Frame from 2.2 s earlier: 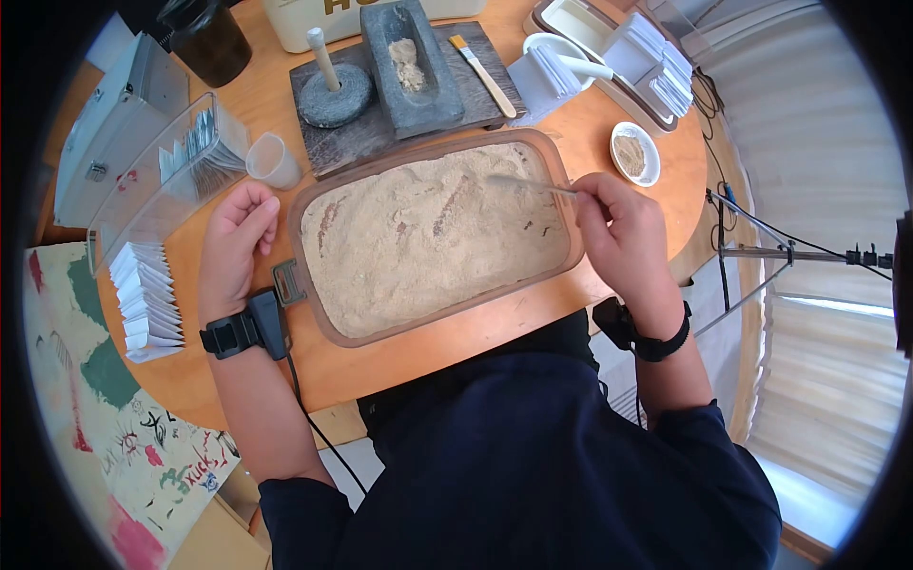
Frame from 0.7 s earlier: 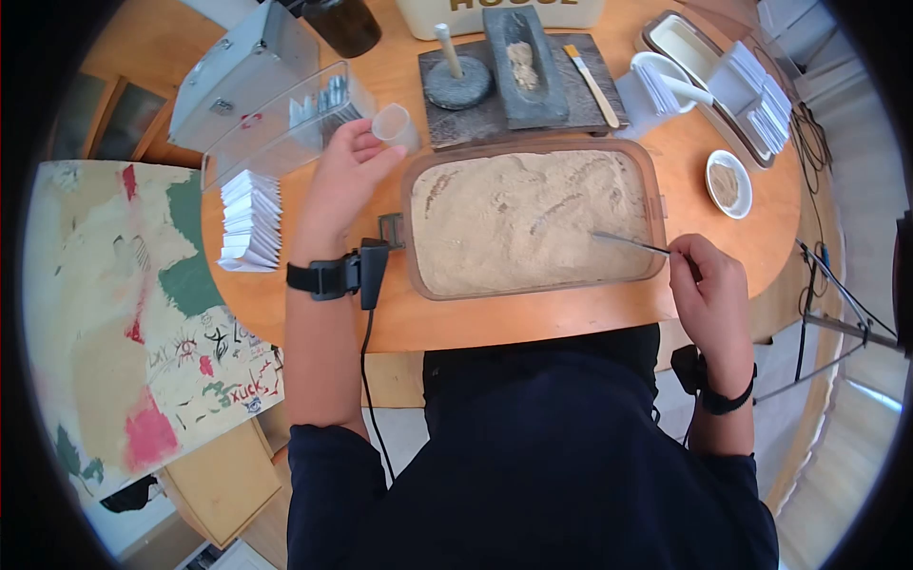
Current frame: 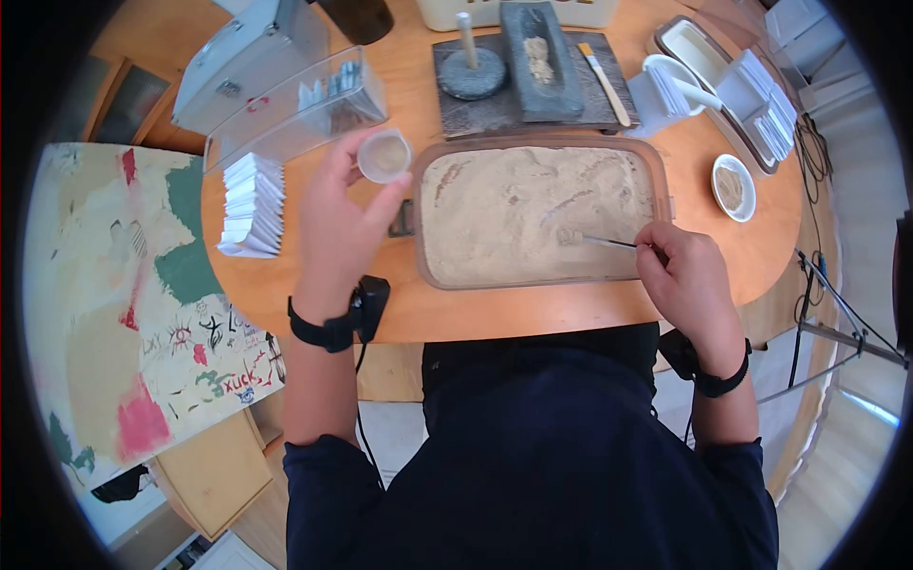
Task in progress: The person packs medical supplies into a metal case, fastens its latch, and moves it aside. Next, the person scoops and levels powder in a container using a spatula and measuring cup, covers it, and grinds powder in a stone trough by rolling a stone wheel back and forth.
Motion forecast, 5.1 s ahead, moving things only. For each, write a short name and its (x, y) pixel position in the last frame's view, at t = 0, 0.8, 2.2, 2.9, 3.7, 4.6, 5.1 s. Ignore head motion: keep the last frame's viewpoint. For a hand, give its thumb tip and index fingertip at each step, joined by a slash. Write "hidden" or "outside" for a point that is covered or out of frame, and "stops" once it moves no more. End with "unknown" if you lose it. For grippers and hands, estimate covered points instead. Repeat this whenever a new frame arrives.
metal spatula: (611, 242) (557, 234) (526, 241) (593, 211) (638, 234) (571, 230) (563, 199)
small clear plastic measuring cup: (384, 157) (424, 232) (412, 197) (466, 214) (461, 199) (436, 213) (500, 223)
left hand: (404, 175)/(382, 138) (429, 253)/(412, 209) (428, 217)/(402, 176) (471, 236)/(454, 189) (472, 223)/(451, 181) (449, 233)/(428, 187) (502, 244)/(490, 196)
right hand: (648, 248)/(643, 248) (595, 229)/(586, 229) (547, 237)/(540, 238) (638, 209)/(632, 216) (681, 234)/(678, 235) (600, 222)/(595, 231) (603, 194)/(599, 193)

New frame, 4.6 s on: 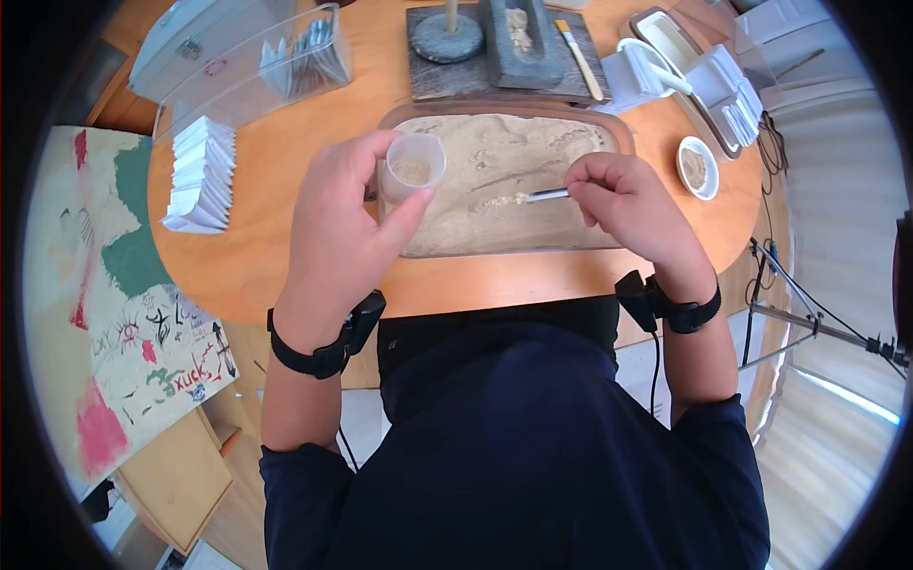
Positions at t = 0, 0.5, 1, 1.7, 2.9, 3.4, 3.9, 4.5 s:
metal spatula: (546, 195) (549, 158) (574, 183) (506, 203) (532, 199) (494, 206) (547, 154) (602, 165)
small clear plastic measuring cup: (412, 167) (476, 182) (417, 151) (391, 160) (400, 142) (386, 157) (473, 173) (429, 145)
left hand: (423, 192)/(402, 141) (476, 207)/(466, 155) (424, 181)/(403, 139) (400, 186)/(382, 137) (419, 167)/(395, 123) (399, 182)/(377, 135) (474, 200)/(462, 149) (447, 167)/(419, 123)
right hand: (577, 187)/(570, 198) (591, 155)/(585, 154) (622, 184)/(619, 185) (543, 197)/(534, 200) (568, 189)/(560, 193) (532, 196)/(528, 202) (600, 154)/(597, 155) (647, 185)/(646, 180)

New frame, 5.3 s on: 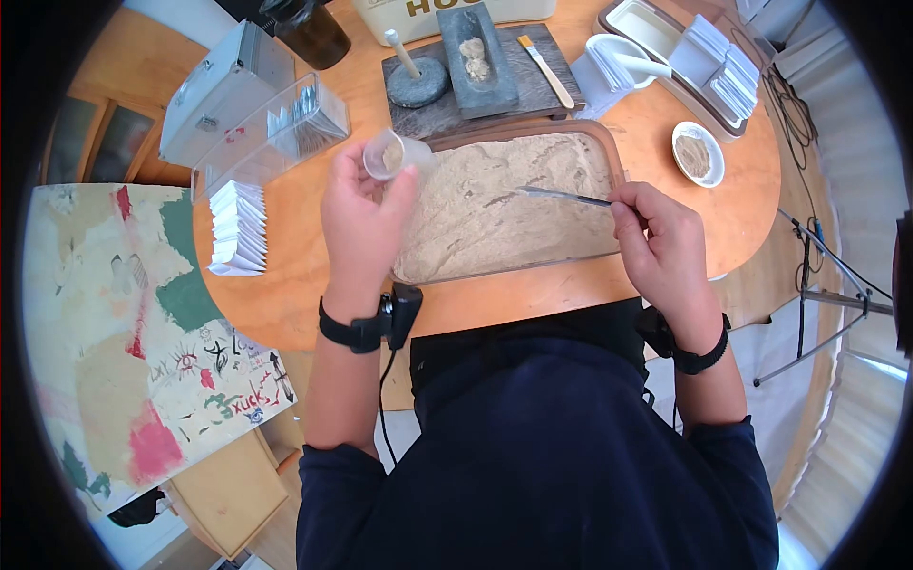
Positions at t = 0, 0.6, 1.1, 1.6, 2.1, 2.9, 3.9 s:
metal spatula: (576, 197) hidden hidden (602, 216) (591, 225) (573, 217) (588, 223)
small clear plastic measuring cup: (394, 155) (400, 122) (404, 121) (408, 228) (419, 234) (437, 204) (416, 200)
left hand: (411, 168)/(385, 144) (414, 130)/(388, 112) (420, 135)/(397, 114) (421, 249)/(400, 213) (432, 252)/(408, 218) (449, 231)/(421, 188) (420, 210)/(405, 185)

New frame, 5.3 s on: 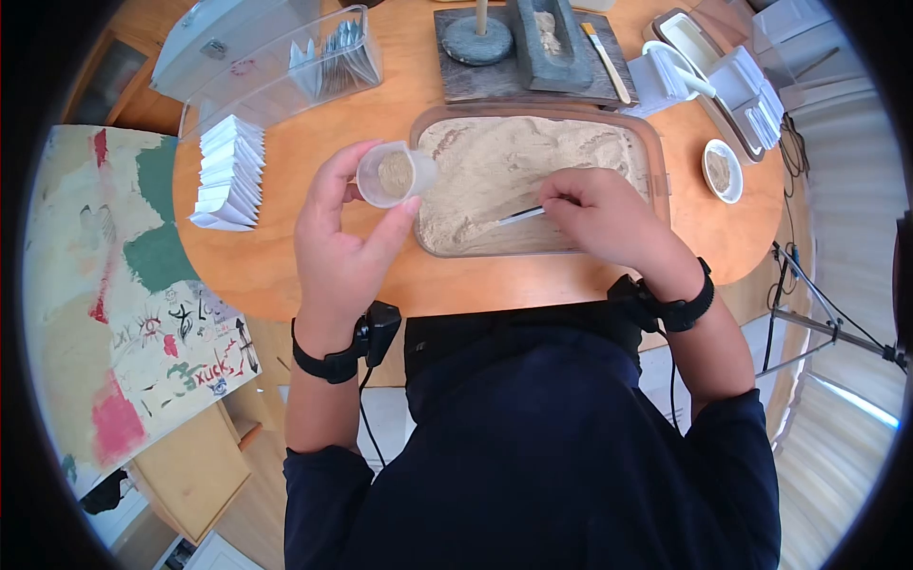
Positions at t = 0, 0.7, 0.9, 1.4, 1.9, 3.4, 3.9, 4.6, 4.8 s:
metal spatula: (519, 217) (614, 162) (642, 159) (519, 196) (591, 179) (661, 197) (653, 178) (644, 177) (644, 177)
small clear plastic measuring cup: (394, 174) (533, 174) (518, 171) (421, 154) (457, 167) (478, 153) (494, 170) (499, 206) (512, 209)
left hand: (410, 200)/(380, 147) (528, 201)/(519, 147) (518, 199)/(505, 144) (438, 180)/(408, 128) (464, 194)/(445, 142) (485, 177)/(469, 130) (502, 200)/(491, 147) (503, 235)/(496, 180) (512, 236)/(507, 182)
right hand: (556, 204)/(546, 206) (651, 169)/(650, 168) (678, 174)/(674, 172) (547, 189)/(540, 191) (623, 177)/(619, 189) (679, 199)/(675, 208) (670, 173)/(670, 181) (706, 79)/(701, 91) (720, 65)/(715, 69)

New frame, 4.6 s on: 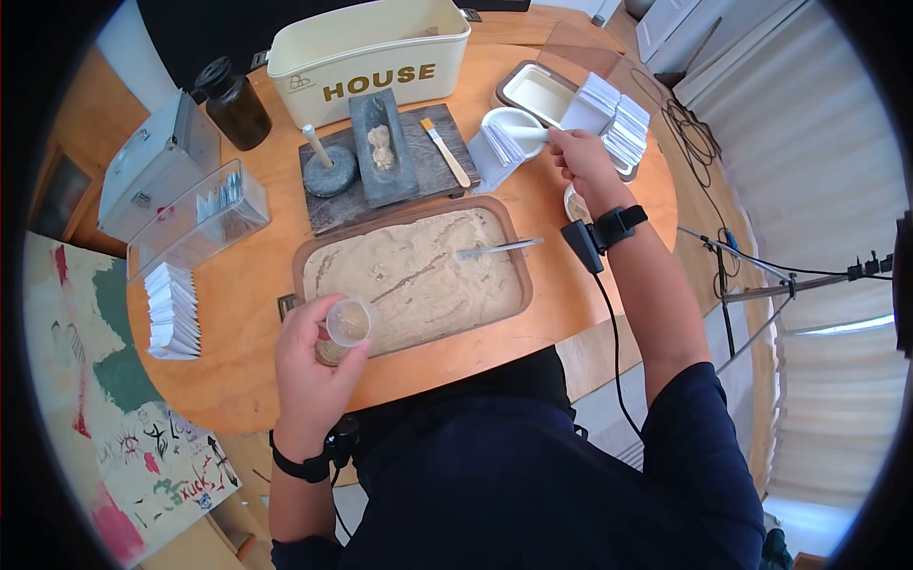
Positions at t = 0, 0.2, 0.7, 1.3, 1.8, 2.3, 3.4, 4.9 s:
small clear plastic measuring cup: (349, 322) (358, 322) (314, 319) (319, 301) (384, 273) (389, 272) (393, 282) (390, 286)
white ceramic pestle: (531, 134) (538, 126) (473, 184) (381, 247) (434, 235) (445, 227) (408, 257) (394, 267)
left hand: (361, 342)/(341, 304) (367, 342)/(347, 303) (330, 339)/(300, 303) (329, 319)/(304, 285) (390, 290)/(370, 256) (396, 286)/(377, 254) (407, 290)/(386, 251) (402, 295)/(381, 256)
right hand: (549, 127)/(549, 139) (555, 108)/(555, 113) (520, 138)/(499, 132) (399, 216)/(395, 197) (451, 214)/(453, 196) (463, 208)/(464, 192) (414, 247)/(418, 225) (405, 257)/(403, 235)

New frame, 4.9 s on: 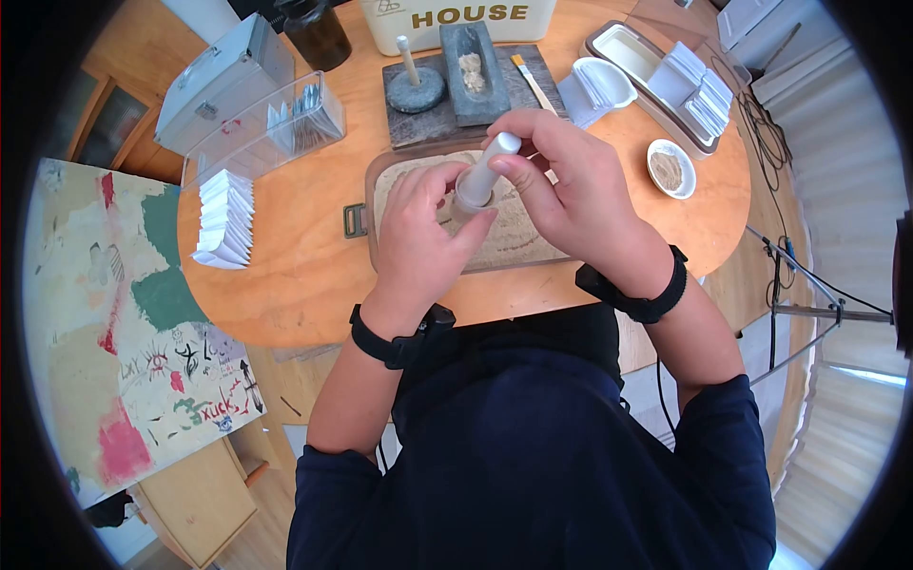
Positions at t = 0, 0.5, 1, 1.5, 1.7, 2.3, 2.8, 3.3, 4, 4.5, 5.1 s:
small clear plastic measuring cup: (471, 199) (447, 187) (446, 191) (448, 181) (448, 175) (461, 178) (502, 210) (656, 164) (637, 163) (630, 172) (630, 172)
white ceramic pestle: (486, 168) (476, 152) (465, 151) (471, 143) (470, 142) (478, 147) (530, 189) (698, 154) (664, 151) (664, 148) (653, 151)
left hand: (482, 212)/(466, 167) (468, 202)/(457, 163) (462, 200)/(452, 156) (465, 195)/(453, 155) (466, 192)/(453, 155) (479, 199)/(463, 158) (525, 230)/(511, 183) (661, 180)/(661, 147) (636, 178)/(633, 149) (383, 240)/(373, 212) (325, 289)/(319, 276)
right hand: (500, 160)/(501, 136) (476, 130)/(476, 114) (466, 112)/(460, 94) (469, 119)/(467, 97) (468, 118)/(470, 97) (483, 134)/(485, 112) (545, 176)/(550, 148) (704, 149)/(712, 132) (665, 146)/(673, 128) (666, 147)/(672, 131) (662, 150)/(667, 135)

